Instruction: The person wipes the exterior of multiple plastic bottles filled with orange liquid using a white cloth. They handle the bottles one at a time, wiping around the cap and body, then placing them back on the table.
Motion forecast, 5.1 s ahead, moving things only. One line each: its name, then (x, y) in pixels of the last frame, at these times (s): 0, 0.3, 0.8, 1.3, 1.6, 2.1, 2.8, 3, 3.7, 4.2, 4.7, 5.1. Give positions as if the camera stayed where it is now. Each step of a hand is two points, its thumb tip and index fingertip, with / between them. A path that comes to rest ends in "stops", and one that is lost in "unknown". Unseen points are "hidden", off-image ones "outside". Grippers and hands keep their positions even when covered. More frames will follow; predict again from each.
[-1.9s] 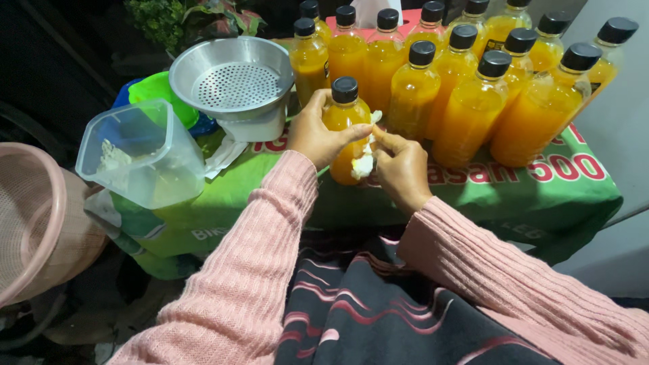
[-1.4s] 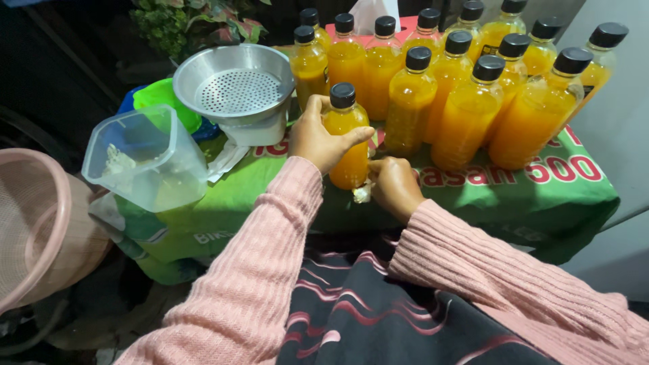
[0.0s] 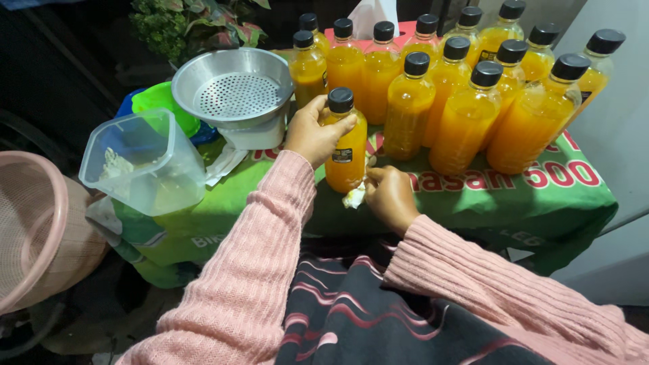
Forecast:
crumpled white cloth: (355, 195) (362, 185) (343, 127) (356, 155) (352, 184) (362, 154) (356, 129) (364, 163) (372, 131) (361, 149) (359, 188) (359, 141)
left hand: (355, 121)/(347, 106) (363, 120)/(334, 111) (341, 109)/(340, 101) (343, 118)/(335, 106) (344, 119)/(335, 109) (352, 115)/(301, 113) (347, 125)/(342, 110) (349, 125)/(343, 108) (358, 113)/(321, 116) (354, 120)/(331, 114) (362, 120)/(334, 115) (367, 113)/(307, 112)
right hand: (368, 181)/(365, 173) (375, 176)/(374, 170) (354, 118)/(350, 97) (366, 154)/(360, 143) (364, 176)/(360, 167) (375, 154)/(366, 149) (370, 127)/(357, 113) (359, 158)/(358, 153) (383, 136)/(375, 125) (372, 149)/(368, 134) (366, 181)/(366, 173) (372, 141)/(371, 125)

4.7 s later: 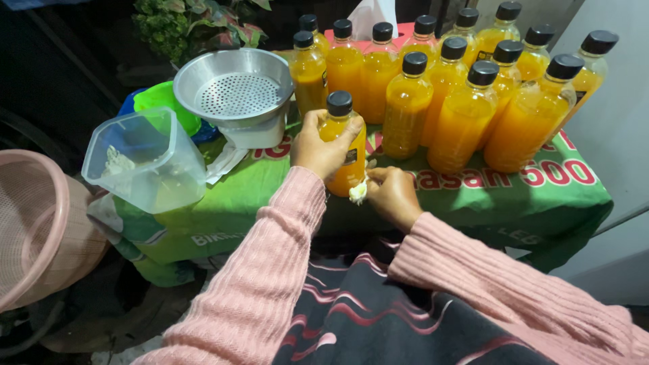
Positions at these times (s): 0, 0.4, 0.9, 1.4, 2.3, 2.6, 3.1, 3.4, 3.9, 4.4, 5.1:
crumpled white cloth: (359, 189) (359, 142) (358, 119) (359, 176) (343, 181) (345, 191) (354, 115) (343, 130) (346, 200) (394, 168) (397, 207)
black-capped bottle of orange liquid: (344, 148) (340, 147) (345, 146) (345, 145) (336, 141) (336, 141) (339, 147) (338, 148) (349, 141) (345, 134) (383, 130)
left hand: (362, 121)/(334, 116) (367, 113)/(306, 113) (351, 137)/(322, 117) (352, 137)/(336, 119) (340, 184)/(339, 165) (340, 190)/(337, 170) (346, 154)/(337, 102) (344, 145)/(337, 103) (351, 173)/(333, 104) (373, 146)/(334, 106) (407, 148)/(376, 106)
right hand: (366, 181)/(366, 173) (372, 142)/(371, 126) (369, 115)/(362, 95) (371, 169)/(370, 161) (350, 185)/(344, 155) (345, 186)/(345, 174) (365, 116)/(370, 104) (350, 133)/(351, 119) (355, 199)/(353, 183) (402, 173)/(397, 155) (418, 151)/(391, 180)

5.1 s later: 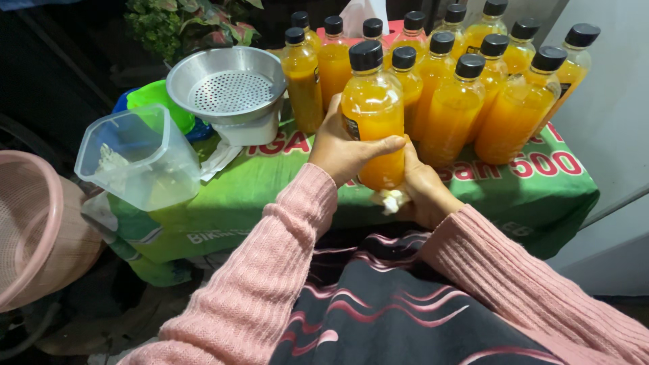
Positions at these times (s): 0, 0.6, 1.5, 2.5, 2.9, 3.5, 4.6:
crumpled white cloth: (391, 200) (447, 174) (405, 178) (446, 165) (465, 156) (493, 152) (555, 125)
black-capped bottle of orange liquid: (374, 122) (409, 131) (398, 116) (399, 104) (403, 102) (403, 105) (409, 103)
black-capped bottle of orange liquid: (518, 108) (518, 108) (518, 108) (518, 108) (518, 108) (509, 106) (504, 114)
left hand: (400, 140)/(368, 99) (426, 154)/(394, 112) (407, 137)/(376, 75) (414, 140)/(385, 106) (414, 142)/(385, 106) (414, 150)/(388, 113) (415, 152)/(395, 109)
right hand: (411, 144)/(385, 173) (457, 136)/(450, 158) (402, 166)/(410, 149) (451, 151)/(465, 136) (465, 142)/(476, 140) (493, 143)/(521, 119) (550, 121)/(593, 96)

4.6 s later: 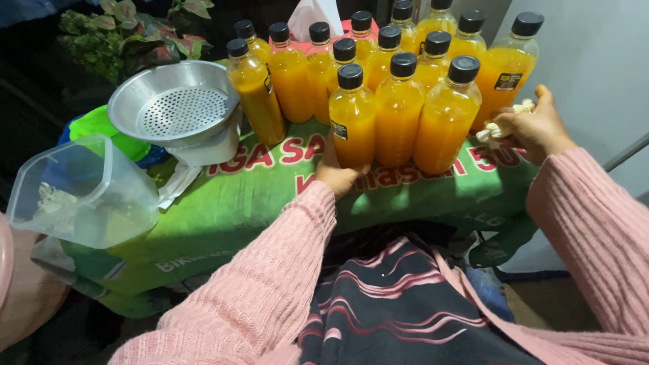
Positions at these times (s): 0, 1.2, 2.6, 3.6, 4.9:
crumpled white cloth: (504, 122) (460, 110) (305, 125) (317, 187) (313, 178)
black-capped bottle of orange liquid: (353, 122) (332, 134) stops
black-capped bottle of darker orange liquid: (257, 94) (257, 94) (280, 149) (286, 159) (283, 157)
black-capped bottle of orange liquid: (504, 74) (482, 89) stops
left hand: (370, 165)/(346, 123) (305, 159)/(291, 140) (297, 134)/(270, 98) (288, 123)/(273, 108) (274, 100)/(284, 106)
right hand: (498, 119)/(536, 90) (451, 118)/(467, 94) (311, 117)/(305, 101) (315, 182)/(314, 171) (314, 171)/(317, 163)

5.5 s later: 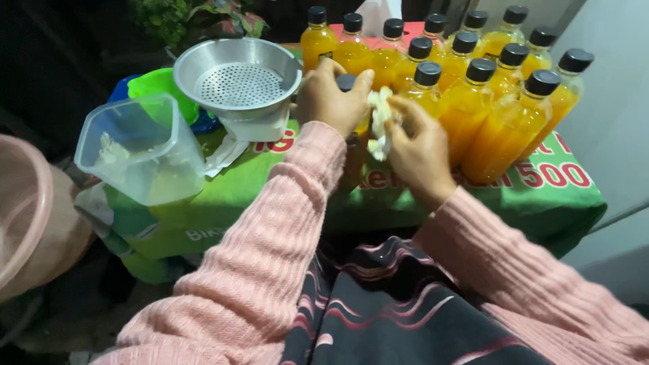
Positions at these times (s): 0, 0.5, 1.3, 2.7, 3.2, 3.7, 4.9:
crumpled white cloth: (379, 122) (375, 108) (369, 178) (371, 160) (364, 178) (375, 164) (370, 111)
left hand: (370, 75)/(342, 79) (369, 75)/(363, 88) (373, 75)/(368, 83) (362, 74)/(358, 86) (367, 77)/(339, 79) (359, 88)/(355, 75) (349, 74)/(352, 62)
right hand: (391, 123)/(391, 104) (385, 92)/(373, 84) (378, 174)/(372, 166) (379, 156)/(372, 149) (374, 173)/(369, 166) (385, 163)/(379, 155) (381, 103)/(369, 92)

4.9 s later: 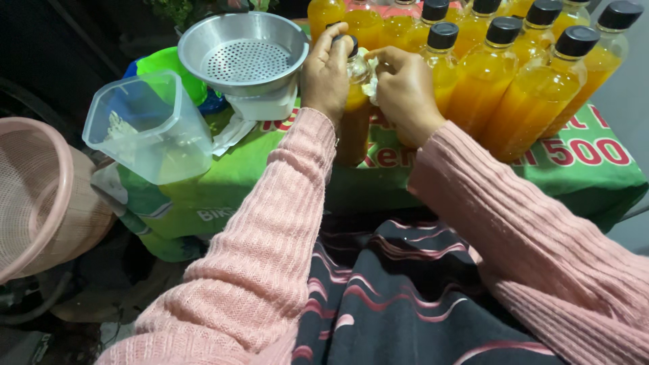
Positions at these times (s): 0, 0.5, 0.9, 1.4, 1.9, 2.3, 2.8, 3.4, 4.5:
crumpled white cloth: (370, 79) (365, 56) (367, 42) (338, 30) (381, 36) (371, 49) (368, 47) (317, 38) (333, 72)
black-capped bottle of darker orange liquid: (352, 108) (353, 106) (353, 104) (352, 109) (350, 110) (350, 110) (350, 110) (355, 103) (352, 90)
left hand: (346, 40)/(349, 27) (346, 38)/(346, 19) (326, 31)/(338, 22) (314, 20)/(336, 13) (337, 24)/(325, 18) (332, 33)/(329, 45) (330, 54)/(324, 45) (310, 45)/(303, 23) (367, 77)/(332, 42)
right hand: (382, 69)/(369, 58) (379, 70)/(365, 52) (383, 46)/(368, 27) (352, 56)/(334, 41) (396, 11)/(374, 8) (423, 20)/(395, 25) (437, 13)/(436, 6) (335, 104)/(369, 45) (330, 105)/(362, 75)

